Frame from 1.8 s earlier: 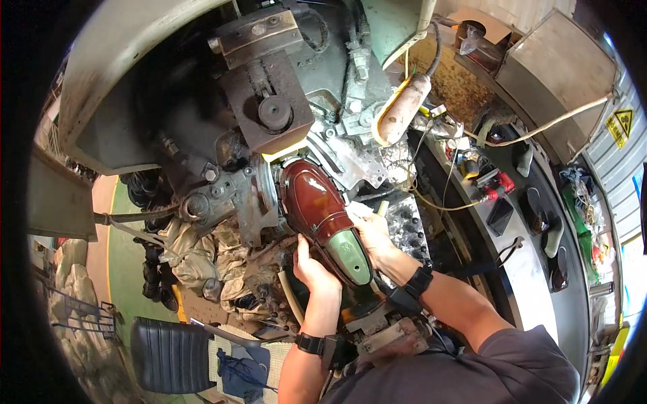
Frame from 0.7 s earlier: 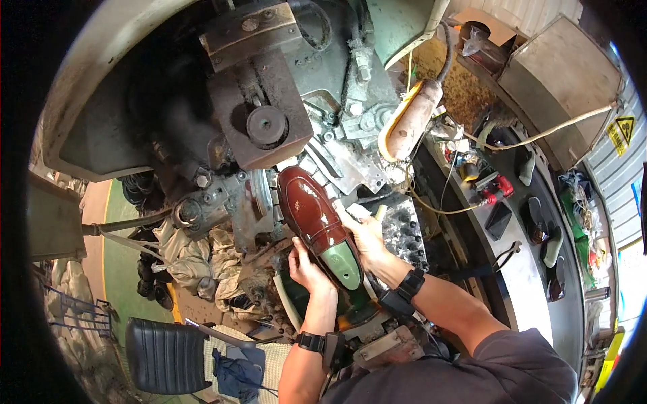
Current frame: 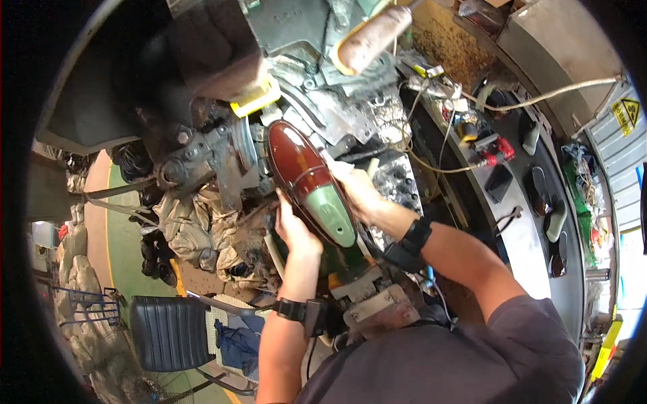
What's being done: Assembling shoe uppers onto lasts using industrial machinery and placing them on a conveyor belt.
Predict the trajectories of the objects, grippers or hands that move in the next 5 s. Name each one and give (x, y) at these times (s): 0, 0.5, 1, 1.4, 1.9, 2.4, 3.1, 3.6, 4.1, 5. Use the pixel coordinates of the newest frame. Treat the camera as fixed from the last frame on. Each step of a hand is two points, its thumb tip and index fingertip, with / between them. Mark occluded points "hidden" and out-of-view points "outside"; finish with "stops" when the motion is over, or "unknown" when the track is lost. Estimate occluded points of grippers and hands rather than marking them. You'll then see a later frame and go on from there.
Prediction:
burgundy loafer on green last: (308, 182) (307, 182) (306, 180) (293, 179) hidden hidden hidden hidden hidden hidden
burgundy loafer on green last: hidden hidden hidden hidden hidden hidden (561, 322) (571, 337) stops
burgundy loafer on green last: hidden hidden hidden hidden (557, 378) (557, 378) (557, 378) (557, 378) (557, 378) (582, 378)
left hand: (278, 192)/(295, 185) (278, 199)/(296, 184) (279, 191)/(291, 180) (305, 196)/(315, 191) (406, 234)/(407, 227) (456, 256)/(455, 242) (514, 291)/(509, 282) (529, 281)/(528, 274) (540, 299)/(535, 289) (578, 362)/(582, 353)
right hand: (330, 166)/(322, 172) (338, 174)/(317, 185) (341, 178)/(325, 187) (351, 180)/(348, 183) (375, 226)/(382, 218) (379, 401)/(392, 380) (566, 332)/(561, 330) (550, 358)/(546, 360) (553, 366)/(562, 373) (575, 384)/(581, 379)

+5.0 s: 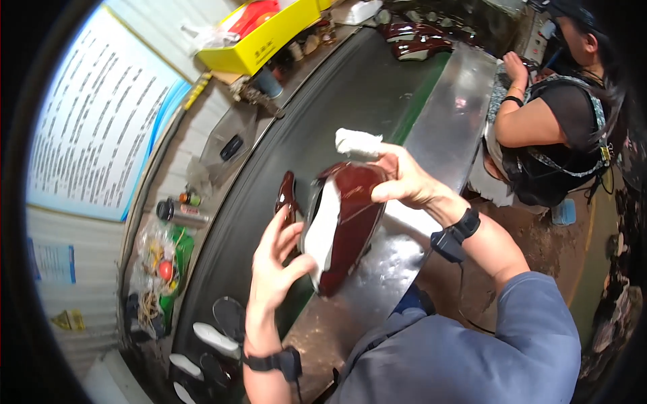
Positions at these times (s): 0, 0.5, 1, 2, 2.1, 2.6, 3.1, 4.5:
burgundy loafer on green last: (342, 224) (330, 340) (330, 365) (341, 352) (341, 320) (348, 139) (340, 165) (340, 165)
burgundy leather shoe upper: (229, 316) (229, 316) (229, 316) (229, 316) (229, 316) (246, 300) (289, 318) outside
pale green shoe last: (217, 340) (217, 340) (217, 340) (217, 340) (217, 340) (217, 340) (220, 322) hidden
left hand: (310, 261)/(288, 219) (352, 334)/(320, 293) (352, 340)/(310, 306) (354, 315)/(321, 285) (346, 293)/(328, 264) (273, 316)/(253, 309) (241, 318)/(218, 330) outside
right hand: (372, 198)/(346, 141) (328, 310)/(282, 277) (325, 341)/(283, 297) (334, 314)/(311, 272) (345, 289)/(334, 255) (364, 135)/(360, 137) (297, 333)/(305, 305) outside

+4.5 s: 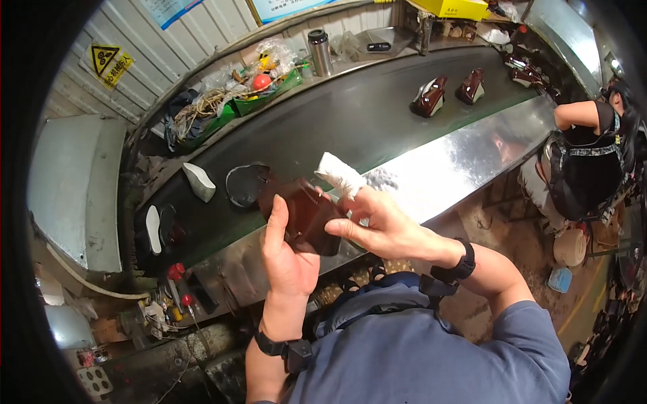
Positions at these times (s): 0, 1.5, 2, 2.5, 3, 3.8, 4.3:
burgundy leather shoe upper: (305, 214) (292, 248) (295, 235) (299, 245) (311, 221) (327, 209) (349, 227)
pale green shoe last: hidden hidden hidden hidden (346, 257) (350, 237) (371, 249)
left hand: (267, 200)/(298, 182) (280, 254)/(289, 245) (288, 259)/(288, 241) (281, 263)/(282, 254) (285, 235)/(302, 233) (305, 191)/(304, 193) (338, 209)/(319, 212)
right hand: (333, 229)/(328, 190) (309, 248)/(310, 205) (312, 243)/(310, 197) (319, 240)/(312, 201) (342, 218)/(332, 189) (354, 264)/(357, 232) (379, 270)/(375, 240)

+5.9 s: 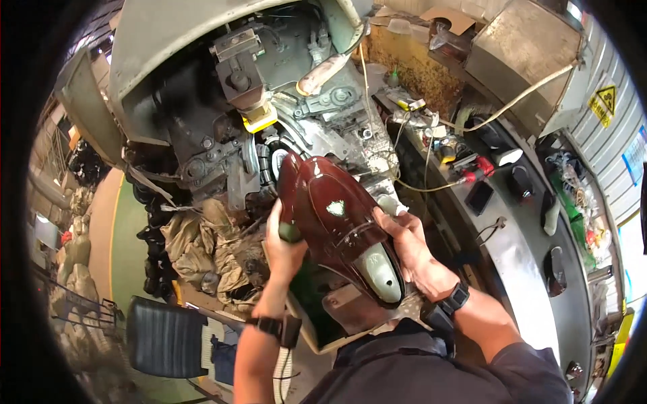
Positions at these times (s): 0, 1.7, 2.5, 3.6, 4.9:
burgundy loafer on green last: (290, 194) hidden hidden hidden (245, 314)
burgundy leather shoe upper: (339, 215) (287, 188) (288, 186) (288, 182) (279, 174)
pale green shoe last: (378, 273) (302, 221) (304, 219) (305, 218) (302, 212)
left hand: (310, 230)/(282, 200) (272, 211)/(283, 209) (268, 207)/(287, 201) (271, 210)/(290, 204) (199, 271)/(220, 259)
right hand: (378, 210)/(373, 212) (311, 182)/(308, 181) (315, 186)/(306, 199) (319, 192)/(307, 200) (314, 342)/(298, 284)

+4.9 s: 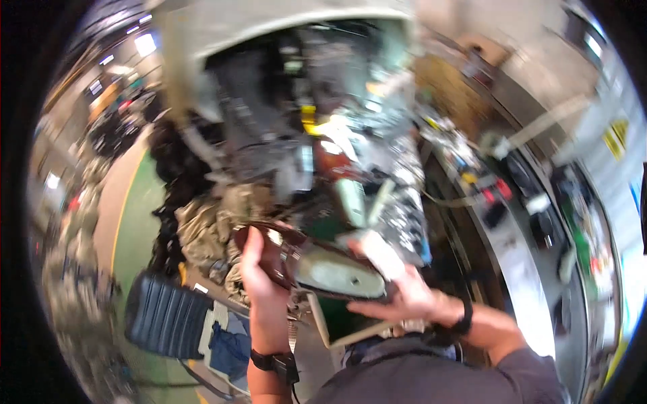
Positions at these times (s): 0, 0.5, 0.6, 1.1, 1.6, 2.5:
burgundy loafer on green last: (313, 265) (497, 271) (508, 279) (567, 363) (574, 371) (574, 371)
burgundy leather shoe upper: (561, 315) (561, 315) (561, 315) (561, 315) (561, 320) (540, 358)
pale green shoe last: (566, 265) (566, 265) (566, 265) (566, 265) (566, 265) (565, 285)
left hand: (251, 230)/(274, 223) (434, 204)/(439, 209) (465, 220)/(464, 227) (499, 302)/(502, 287) (509, 293)/(511, 285) (557, 290)/(563, 280)
right hand: (358, 310)/(362, 247) (473, 304)/(506, 257) (489, 303)/(520, 268) (568, 371)/(565, 366) (562, 335)/(559, 338) (533, 385)/(529, 380)

